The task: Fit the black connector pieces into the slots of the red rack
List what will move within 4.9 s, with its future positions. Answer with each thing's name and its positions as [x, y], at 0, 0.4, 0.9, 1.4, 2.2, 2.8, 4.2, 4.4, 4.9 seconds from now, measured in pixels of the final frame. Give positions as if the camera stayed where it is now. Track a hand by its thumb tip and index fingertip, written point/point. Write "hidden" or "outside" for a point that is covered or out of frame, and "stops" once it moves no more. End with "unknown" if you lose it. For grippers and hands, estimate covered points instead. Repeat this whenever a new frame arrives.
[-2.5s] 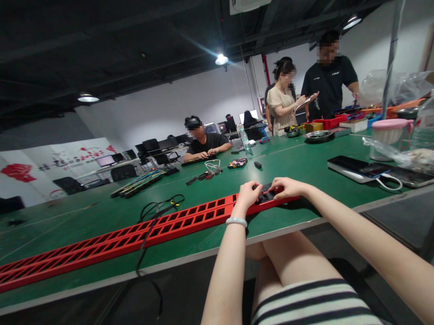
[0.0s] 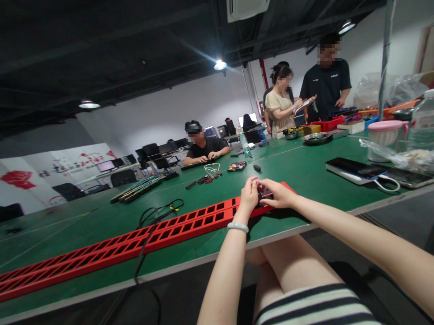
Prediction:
left hand: [255, 182]/[257, 178] [255, 183]/[258, 179] [254, 183]/[258, 182] [254, 184]/[257, 184] [253, 184]/[256, 187] [245, 185]/[248, 189] [248, 184]/[251, 189] stops
right hand: [263, 203]/[256, 183] [263, 204]/[255, 183] [276, 194]/[271, 186] [282, 199]/[273, 191] [281, 199]/[274, 193] stops

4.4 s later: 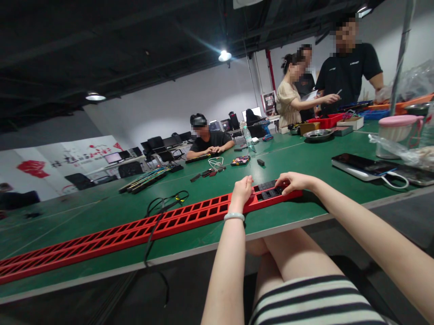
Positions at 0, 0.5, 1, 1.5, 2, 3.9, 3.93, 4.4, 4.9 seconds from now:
left hand: [251, 177]/[255, 182] [251, 177]/[255, 182] [251, 177]/[255, 182] [250, 175]/[254, 178] [257, 191]/[260, 172] unknown
right hand: [285, 194]/[277, 188] [283, 194]/[276, 189] [282, 194]/[275, 189] [278, 182]/[276, 182] [267, 194]/[256, 184] [283, 186]/[279, 182] [283, 187]/[279, 182] [285, 189]/[279, 183] [287, 192]/[279, 184]

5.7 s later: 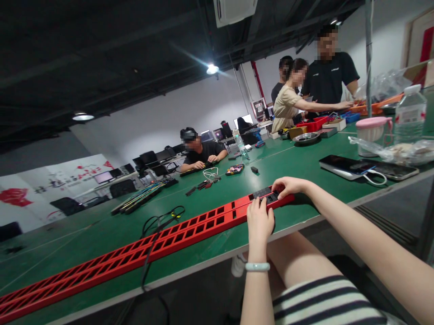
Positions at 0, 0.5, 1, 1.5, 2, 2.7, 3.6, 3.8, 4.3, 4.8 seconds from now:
black connector strip: [262, 191] [262, 191] [262, 191] [262, 191] [261, 193] hidden hidden hidden [255, 189] [257, 174]
right hand: [280, 200]/[273, 193] [279, 200]/[275, 195] [280, 199]/[276, 194] [276, 197]/[274, 194] [255, 187]/[266, 186] [253, 200]/[259, 196] [254, 197]/[262, 195] [253, 197]/[261, 195] [252, 193]/[260, 192] [252, 179]/[255, 178]

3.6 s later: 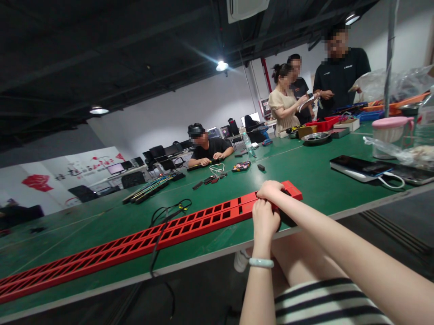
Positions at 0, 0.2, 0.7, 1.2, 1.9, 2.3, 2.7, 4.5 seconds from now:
black connector strip: hidden hidden [262, 185] [265, 171] [265, 184] [265, 183] hidden [269, 185]
left hand: [275, 208]/[274, 197] [275, 209]/[275, 198] [276, 210]/[274, 198] [277, 209]/[273, 197] [277, 210]/[274, 196] [277, 210]/[273, 196] [277, 210]/[274, 197] [266, 210]/[264, 198]
right hand: [260, 193]/[268, 192] [259, 193]/[267, 192] [258, 189]/[267, 189] [259, 175]/[262, 175] [263, 186]/[272, 182] [263, 187]/[272, 182] [263, 187]/[272, 182] [268, 193]/[278, 189]

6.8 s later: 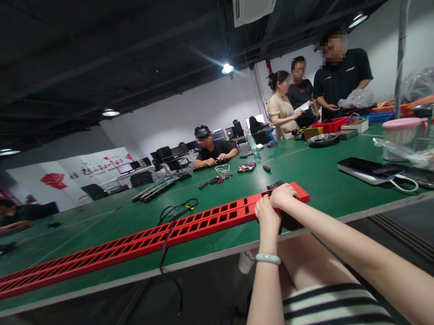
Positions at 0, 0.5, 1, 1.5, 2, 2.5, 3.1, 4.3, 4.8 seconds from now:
black connector strip: hidden [274, 201] [276, 204] [280, 212] stops
left hand: [273, 209]/[269, 195] [272, 212]/[267, 194] [261, 206]/[262, 196] [264, 201]/[264, 196] stops

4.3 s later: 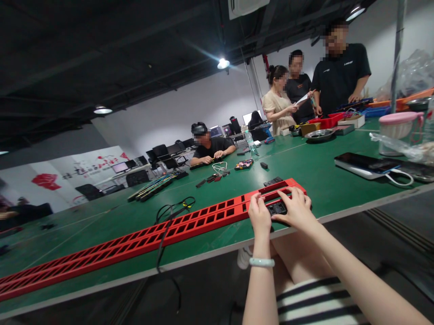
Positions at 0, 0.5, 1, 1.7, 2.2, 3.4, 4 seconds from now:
black connector strip: [273, 181] [273, 181] [273, 181] [270, 179] [268, 176] [262, 182] [261, 180]
left hand: [260, 199]/[262, 195] [261, 199]/[264, 195] [262, 200]/[265, 196] [261, 199]/[264, 196] [250, 174]/[253, 174] [263, 185]/[261, 181] [260, 186]/[257, 175]
right hand: [274, 216]/[279, 192] [275, 216]/[278, 193] [278, 176]/[279, 173] [263, 187]/[270, 183] [266, 183]/[269, 179] [265, 184]/[261, 182] [265, 182]/[260, 175]

